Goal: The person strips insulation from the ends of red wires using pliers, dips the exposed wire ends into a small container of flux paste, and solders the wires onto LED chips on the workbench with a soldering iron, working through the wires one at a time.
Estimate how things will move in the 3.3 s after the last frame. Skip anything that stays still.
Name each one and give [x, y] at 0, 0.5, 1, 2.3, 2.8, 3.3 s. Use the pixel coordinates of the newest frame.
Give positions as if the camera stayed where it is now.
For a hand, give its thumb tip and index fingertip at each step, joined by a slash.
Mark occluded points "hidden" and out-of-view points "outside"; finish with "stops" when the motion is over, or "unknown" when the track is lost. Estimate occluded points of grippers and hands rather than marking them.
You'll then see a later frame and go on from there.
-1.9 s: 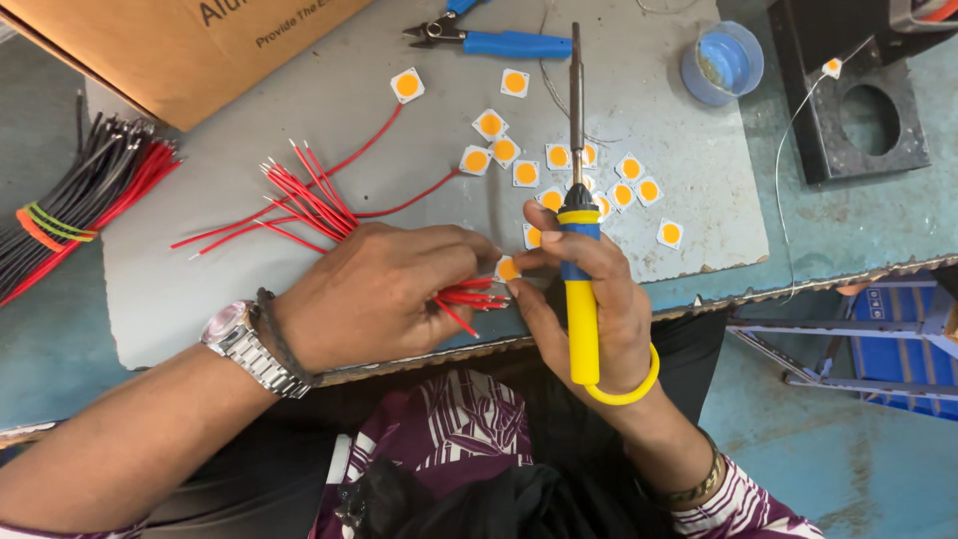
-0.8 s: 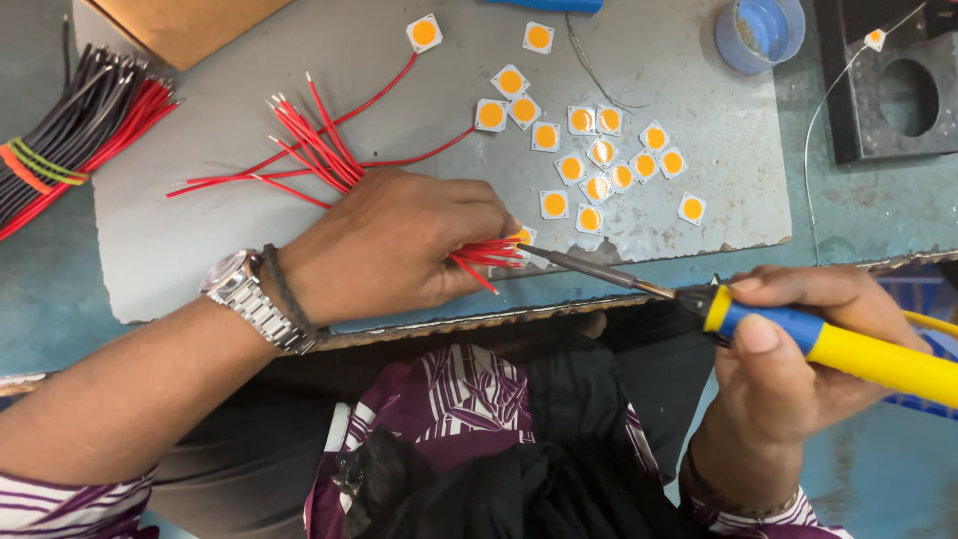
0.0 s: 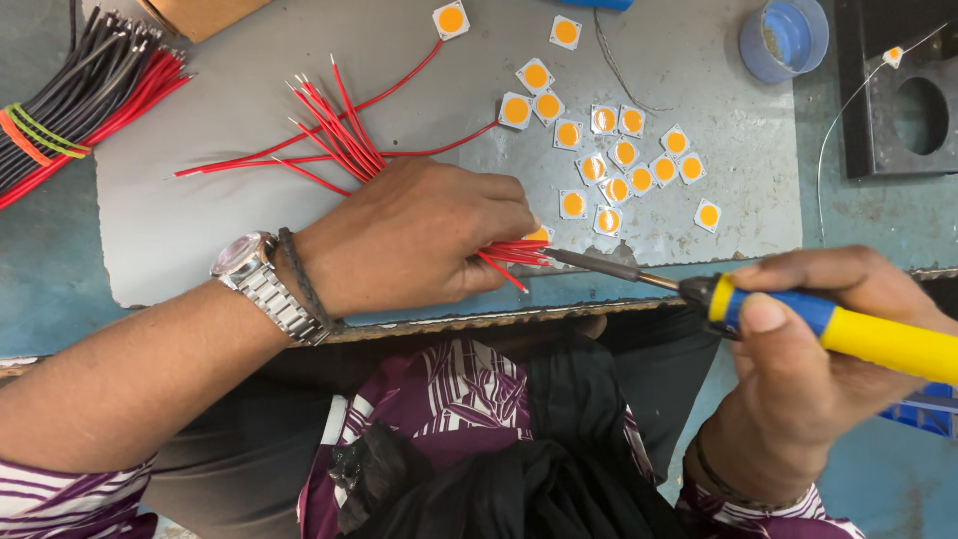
bunch of loose red wires: [422, 213] [427, 212] [427, 213] [479, 131] [493, 124] [470, 102]
left hand: [500, 271]/[510, 238] [506, 270]/[512, 239] [520, 274]/[507, 238] [542, 196]/[548, 162] [553, 178]/[561, 149] [545, 114]/[539, 95]

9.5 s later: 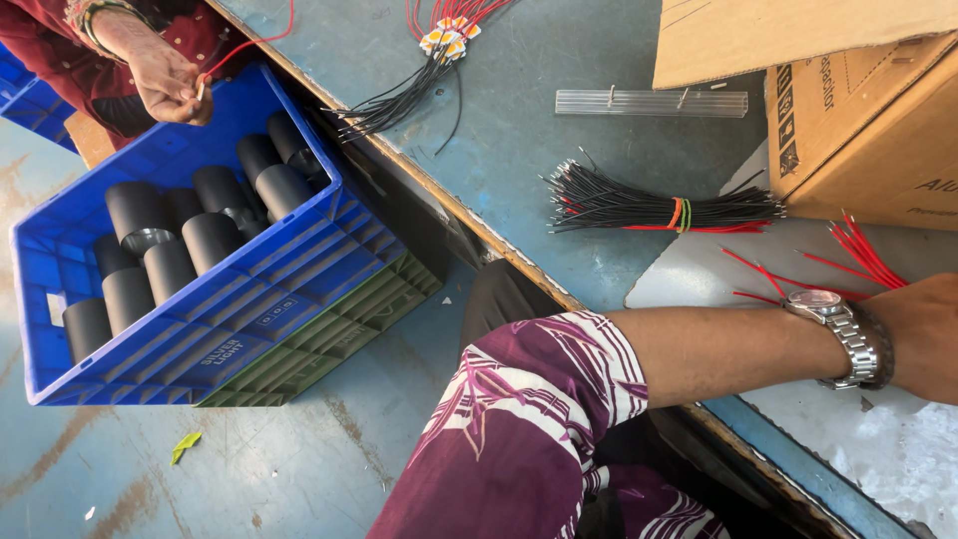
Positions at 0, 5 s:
bunch of loose red wires: [906, 287] [379, 268]
left hand: outside/[949, 359] [435, 265]/[443, 275]

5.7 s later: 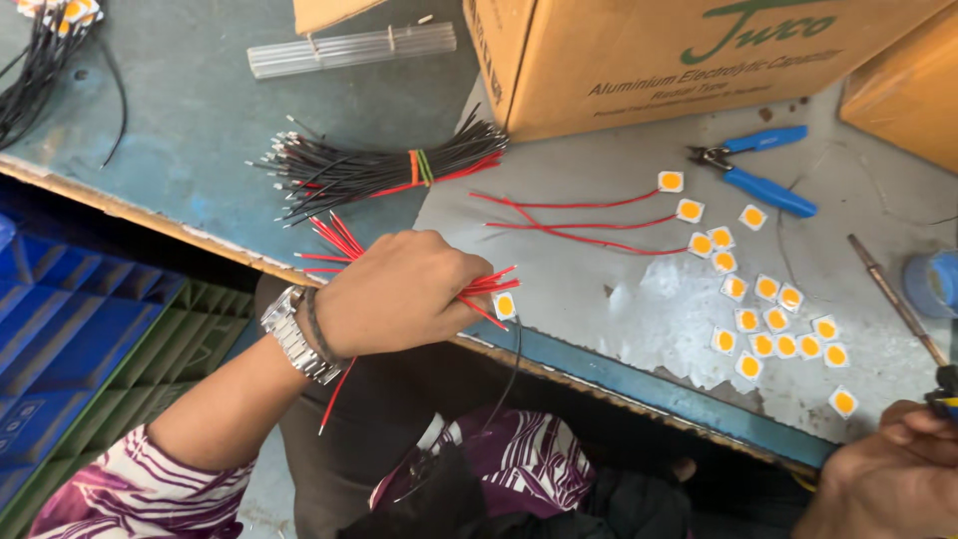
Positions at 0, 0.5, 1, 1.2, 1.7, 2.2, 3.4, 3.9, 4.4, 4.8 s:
yellow and blue soldering iron: [948, 398] [941, 409] [944, 403] [944, 404] [946, 403] [876, 424] [742, 354] [741, 340] [702, 330] [697, 326]
bunch of loose red wires: [412, 281] [424, 276] [433, 279] [438, 286] [437, 283] [464, 267] stops
square LED chip with wire lead: [504, 305] [510, 309] [513, 311] [520, 320] [520, 316] [558, 284] [552, 281] [552, 268] stops
single black wire: [515, 367] [523, 365] [527, 369] [531, 373] [532, 371] [573, 353] [573, 353] hidden hidden hidden
left hand: [482, 302]/[467, 295] [483, 304]/[461, 292] [489, 307]/[467, 295] [498, 321]/[480, 303] [496, 316]/[487, 294] [537, 281]/[525, 271] [534, 288]/[513, 276] stops
right hand: outside/[916, 444] [957, 455]/[895, 446] [956, 452]/[892, 444] [957, 450]/[891, 444] outside/[896, 444] [889, 412]/[869, 402] [717, 331]/[726, 317] [719, 318]/[731, 305] [682, 311]/[687, 302] [673, 304]/[678, 294]

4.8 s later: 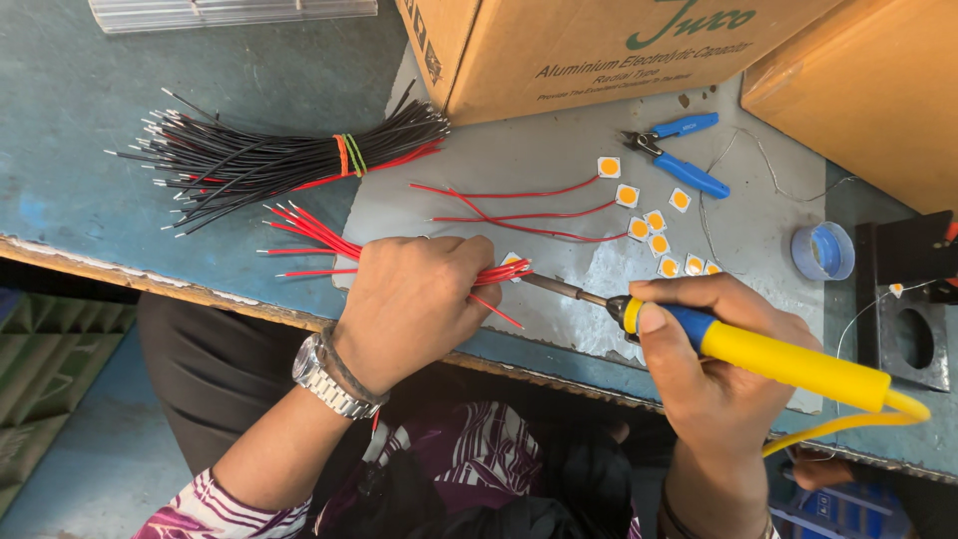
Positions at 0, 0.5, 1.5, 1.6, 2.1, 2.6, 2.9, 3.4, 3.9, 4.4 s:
yellow and blue soldering iron: [674, 323] [809, 399] [880, 521] [872, 527] outside outside outside [834, 538] [799, 496] [761, 453]
bunch of loose red wires: [407, 268] [384, 261] [406, 272] [415, 270] [426, 251] [503, 309] [684, 201] [743, 195] [472, 289] [462, 310]
square LED chip with wire lead: [512, 266] [514, 270] [495, 280] [500, 284] [479, 296] [556, 353] [689, 248] [783, 184] stops
left hand: [489, 284]/[467, 274] [468, 238]/[456, 219] [475, 290]/[474, 256] [482, 290]/[488, 256] [463, 301]/[457, 266] [537, 347]/[535, 313] [681, 247]/[685, 217] [761, 228]/[740, 200] [510, 286]/[511, 275] [529, 307]/[501, 306]
right hand: [649, 303]/[651, 291] [851, 399]/[827, 375] outside/[858, 507] outside/[850, 512] outside/[828, 531] outside/[832, 538] outside outside/[825, 530] [811, 506]/[796, 482] [752, 482]/[765, 433]

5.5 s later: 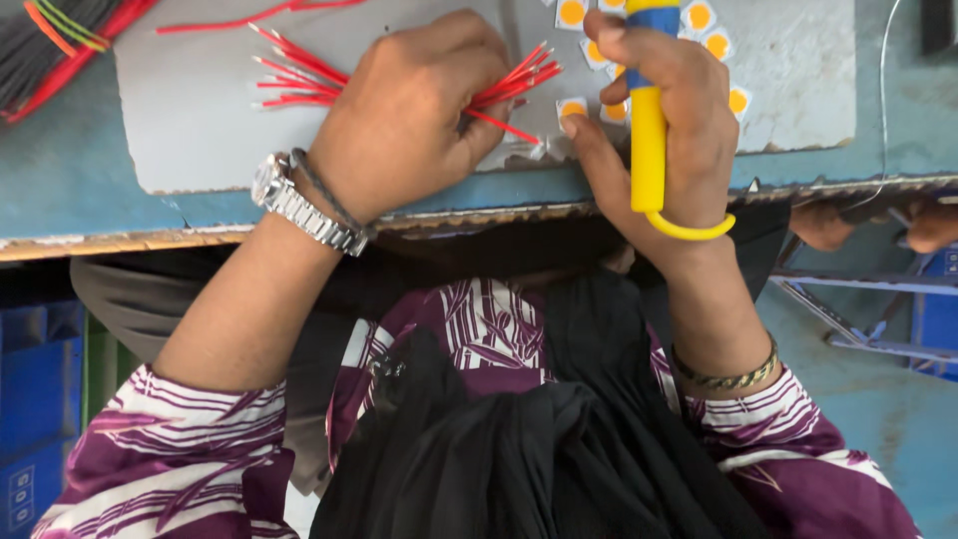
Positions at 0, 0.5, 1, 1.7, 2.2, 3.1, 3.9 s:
yellow and blue soldering iron: [653, 37] [648, 33] [635, 52] [877, 163] [868, 199] [764, 143] [775, 139]
bunch of loose red wires: [412, 99] [416, 95] [436, 93] [439, 93] [439, 102] stops
square LED chip with yellow centre: [572, 111] [565, 112] [563, 116] [557, 113] [546, 117] stops
left hand: [494, 113]/[486, 97] [513, 120]/[490, 94] [520, 131]/[549, 99] [525, 134]/[530, 103] [521, 162]/[519, 111] stops
right hand: [578, 117]/[617, 57] [576, 128]/[625, 57] [568, 133]/[606, 54] [858, 212]/[910, 141] [898, 209]/[883, 172] [734, 129]/[758, 104] [737, 119]/[765, 99]

